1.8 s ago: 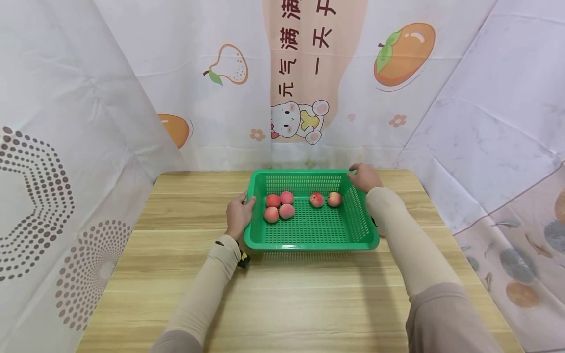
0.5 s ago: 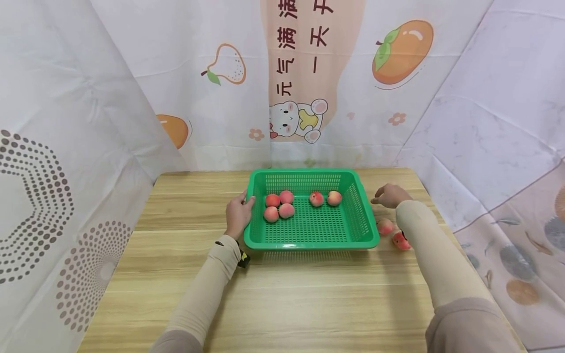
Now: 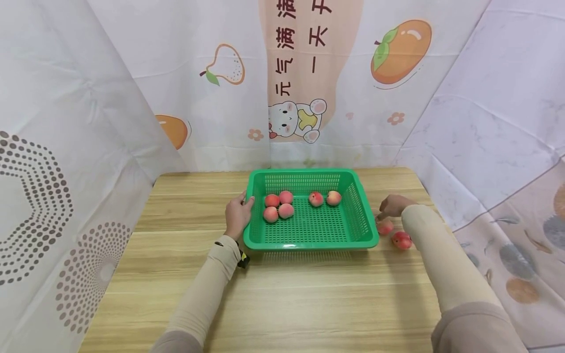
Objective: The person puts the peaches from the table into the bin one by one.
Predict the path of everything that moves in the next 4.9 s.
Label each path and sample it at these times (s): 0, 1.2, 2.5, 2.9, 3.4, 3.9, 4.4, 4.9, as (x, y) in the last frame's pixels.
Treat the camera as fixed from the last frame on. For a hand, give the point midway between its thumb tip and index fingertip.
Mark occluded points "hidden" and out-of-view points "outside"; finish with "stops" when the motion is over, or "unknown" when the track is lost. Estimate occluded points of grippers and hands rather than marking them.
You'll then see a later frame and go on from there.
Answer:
pink and yellow peach: (385, 226) (384, 227) (384, 197) (374, 188) (366, 182) (354, 180) (340, 187) (334, 194)
right hand: (387, 217) (388, 225) (389, 195) (379, 186) (371, 179) (358, 179) (344, 186) (336, 193)

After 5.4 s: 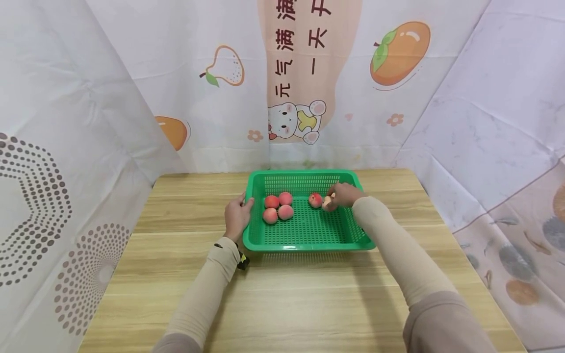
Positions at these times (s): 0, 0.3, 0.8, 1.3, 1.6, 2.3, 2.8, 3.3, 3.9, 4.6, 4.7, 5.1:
pink and yellow peach: (329, 203) (327, 207) (327, 214) stops
right hand: (331, 201) (329, 206) (330, 217) (330, 218) (330, 211) (338, 199) (350, 191) (370, 189) (392, 207) (406, 230) (407, 234) (409, 241)

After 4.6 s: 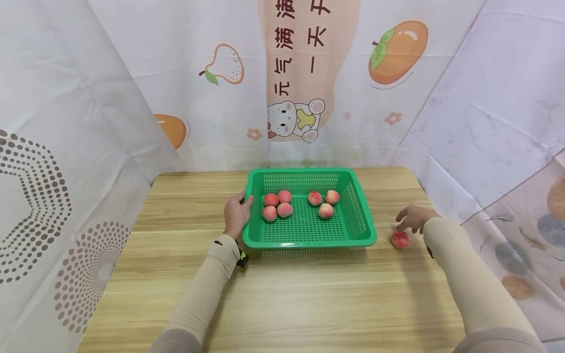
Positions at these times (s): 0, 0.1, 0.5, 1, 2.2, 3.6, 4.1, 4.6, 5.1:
red peach: (400, 239) (400, 239) (400, 240) (400, 239) (389, 207) (350, 183) (340, 190) (337, 204) (334, 209)
right hand: (404, 228) (405, 231) (407, 239) (406, 242) (396, 204) (352, 183) (343, 193) (341, 206) (343, 210)

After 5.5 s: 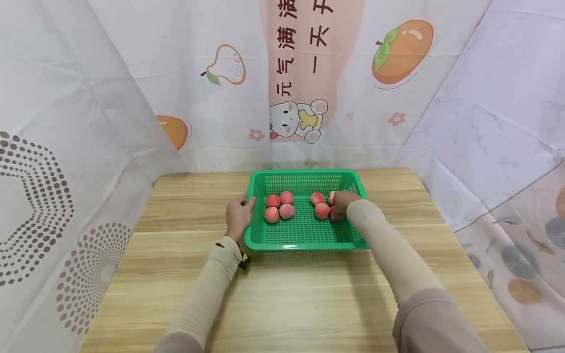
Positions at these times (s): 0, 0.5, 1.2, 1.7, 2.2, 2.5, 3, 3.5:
left hand: (255, 194) (255, 194) (255, 194) (256, 194) (255, 194) (249, 187) (250, 170) unknown
right hand: (342, 215) (339, 207) (343, 190) (345, 179) (355, 173) (362, 173) (371, 169) unknown

